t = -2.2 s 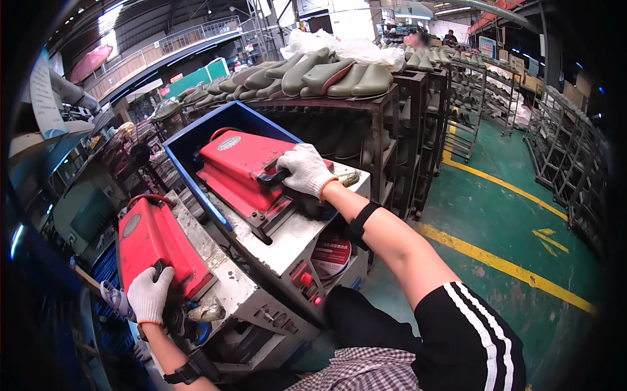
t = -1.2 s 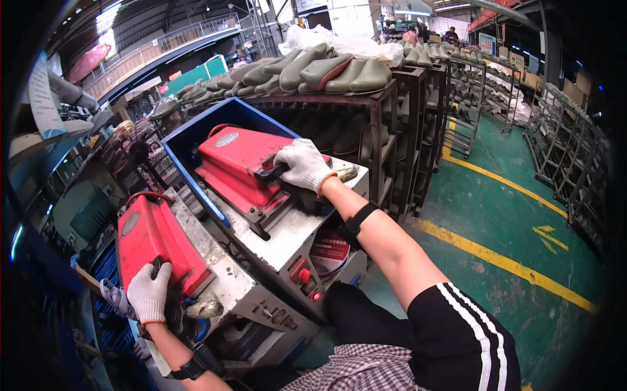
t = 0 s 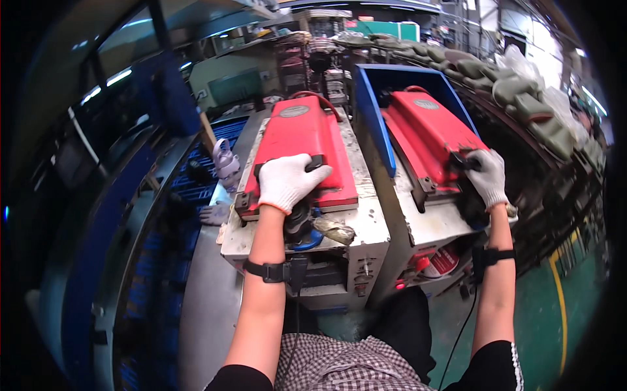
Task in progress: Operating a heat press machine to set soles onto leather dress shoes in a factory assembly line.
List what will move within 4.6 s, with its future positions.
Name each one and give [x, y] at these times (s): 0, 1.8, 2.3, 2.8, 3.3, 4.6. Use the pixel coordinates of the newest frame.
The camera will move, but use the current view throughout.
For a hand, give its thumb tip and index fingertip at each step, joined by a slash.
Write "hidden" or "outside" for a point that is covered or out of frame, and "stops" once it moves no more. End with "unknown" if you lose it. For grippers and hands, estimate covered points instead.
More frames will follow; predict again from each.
red press lid with black handle: [302, 147] [294, 153] [294, 154] [292, 154] [295, 152] [287, 86]
locking lever with taped handle: [333, 230] [333, 230] [333, 230] [333, 230] [318, 246] [273, 252]
left hand: [329, 171]/[305, 171] [327, 172]/[304, 174] [327, 172]/[308, 174] [327, 174]/[305, 176] [324, 177]/[310, 176] [263, 116]/[253, 82]
right hand: [470, 167]/[471, 162] [471, 169]/[472, 161] [469, 169]/[472, 162] [452, 174]/[454, 161] [318, 240]/[311, 223] [289, 173]/[299, 152]

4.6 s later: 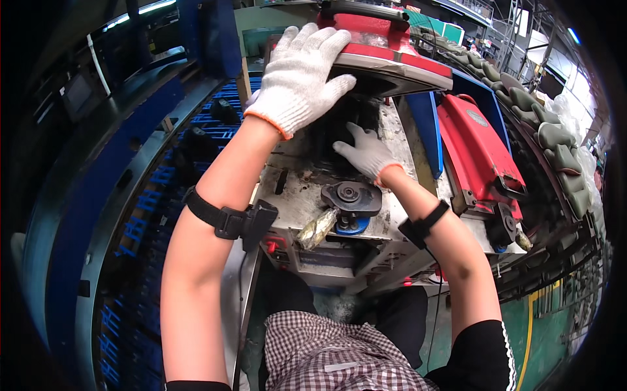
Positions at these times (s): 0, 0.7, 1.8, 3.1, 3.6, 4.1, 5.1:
red press lid with black handle: [367, 54] [358, 56] [358, 56] [358, 56] [358, 56] [358, 56] [362, 82]
black leather shoe on last: [338, 132] [354, 153] [147, 206] [156, 206] stops
black leather shoe on last: hidden hidden [116, 266] [135, 270] [218, 221] [339, 141] [358, 136]
left hand: [347, 78]/[348, 37] [268, 189]/[269, 169] [166, 203]/[165, 207] [123, 269]/[129, 262] [209, 246]/[227, 203] [267, 158]/[257, 133] [407, 50]/[381, 38]
right hand: [339, 145]/[352, 125] [396, 146]/[369, 142] [405, 206]/[403, 190] [409, 206]/[408, 190] [306, 224]/[297, 177] [372, 123]/[360, 117] [368, 161]/[368, 138]

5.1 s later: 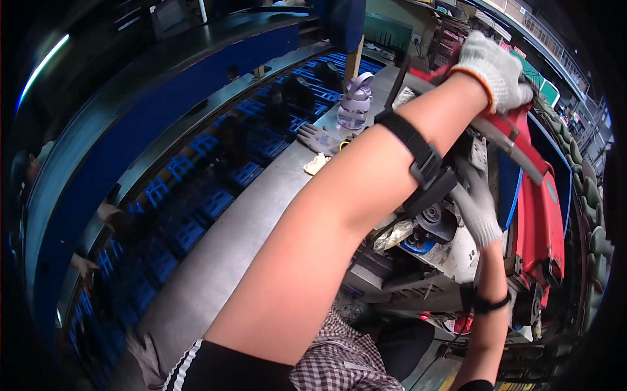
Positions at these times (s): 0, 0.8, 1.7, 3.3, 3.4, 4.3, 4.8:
red press lid with black handle: [485, 112] [451, 141] stops
red press lid with black handle: [541, 220] [541, 220] [541, 220] [541, 220] [541, 220] [586, 207] [588, 195]
locking lever with taped handle: [394, 235] [400, 235] [455, 252] stops
locking lever with taped handle: hidden hidden [536, 332] [532, 321] [533, 323] [523, 333] [523, 333]
left hand: [534, 103]/[513, 79] [475, 202]/[461, 189] [479, 198]/[468, 183] [412, 258]/[429, 231] [436, 269]/[457, 245] [593, 224]/[605, 205] unknown
right hand: [459, 189]/[465, 167] [424, 232]/[398, 212] [545, 302]/[554, 294] [543, 317]/[540, 315] [544, 318]/[540, 317] [538, 254]/[549, 241] [557, 237]/[551, 239]

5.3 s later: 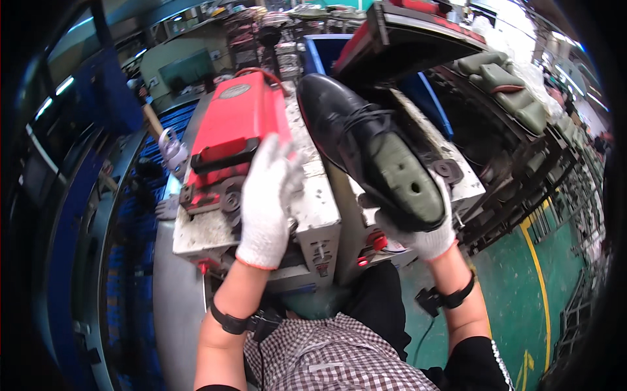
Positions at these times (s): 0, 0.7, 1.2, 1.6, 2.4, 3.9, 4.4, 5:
red press lid with black handle: [407, 44] [407, 44] [407, 44] [407, 44] [407, 44] [407, 44] [407, 44] [378, 46]
black leather shoe on last: [367, 152] [219, 233] [189, 282] [147, 285] [127, 266] hidden hidden hidden
black leather shoe on last: [106, 347] [106, 347] [106, 347] [106, 347] [120, 345] [361, 179] [414, 106] [422, 111]
left hand: [280, 157]/[280, 137] [203, 263]/[210, 249] [183, 303]/[193, 282] [139, 273]/[141, 273] [112, 332]/[116, 353] [294, 208]/[273, 158] [371, 31]/[333, 9] [427, 3]/outside
right hand: [410, 191]/[383, 172] [256, 246]/[221, 268] [220, 286]/[207, 266] [306, 196]/[301, 182] [316, 197]/[313, 184] [424, 220]/[394, 179] [401, 128]/[401, 101] [399, 145]/[393, 113]

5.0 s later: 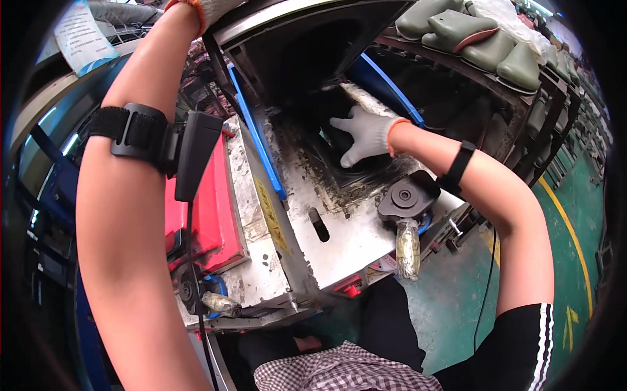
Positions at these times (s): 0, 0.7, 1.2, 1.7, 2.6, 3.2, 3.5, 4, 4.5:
red press lid with black handle: [208, 210] [208, 210] [208, 210] [208, 210] [188, 199] [187, 200] [189, 196] stops
red press lid with black handle: [304, 44] [357, 94] [344, 113] [350, 99] [351, 102] [346, 102] [347, 98] [345, 97] [342, 104]
locking lever with taped handle: [408, 248] [400, 252] [428, 229] [458, 197] stops
left hand: outside [361, 127]/[354, 90] [370, 177]/[371, 142] [367, 198]/[365, 160] [205, 243]/[200, 250] [207, 248]/[197, 250] [208, 249]/[202, 241] [207, 244]/[200, 231] [206, 243]/[198, 233]
right hand: [349, 163]/[336, 122] [393, 264]/[388, 252] [431, 239]/[424, 237] [388, 140]/[385, 133] [387, 123]/[392, 122] [388, 121]/[392, 120] [390, 117]/[392, 117] stops

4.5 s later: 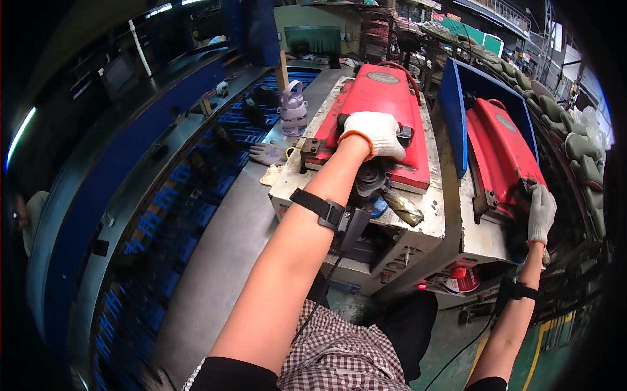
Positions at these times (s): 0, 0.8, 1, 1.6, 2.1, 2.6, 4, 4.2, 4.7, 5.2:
red press lid with black handle: [377, 115] [379, 114] [379, 115] [379, 114] [379, 114] [376, 112] [394, 43] [386, 42] stops
locking lever with taped handle: [403, 207] [403, 207] [403, 207] [403, 207] [403, 207] [395, 203] [333, 196] stops
black leather shoe on last: hidden hidden hidden hidden hidden hidden [372, 129] [367, 126] [372, 141] [257, 197]
left hand: [399, 156]/[386, 143] [397, 155]/[384, 144] [397, 155]/[384, 143] [397, 155]/[384, 143] [401, 153]/[389, 141] [410, 151]/[389, 142] [393, 44]/[385, 6] [378, 61]/[371, 16] [288, 150]/[303, 143] [220, 206]/[263, 181]
right hand: [538, 188]/[536, 188] [537, 188]/[535, 188] [537, 187]/[535, 188] [537, 187]/[534, 188] [532, 188]/[532, 187] [393, 204]/[384, 186] [364, 125]/[381, 107] [356, 131]/[370, 113] [412, 151]/[399, 128] [299, 226]/[296, 180]

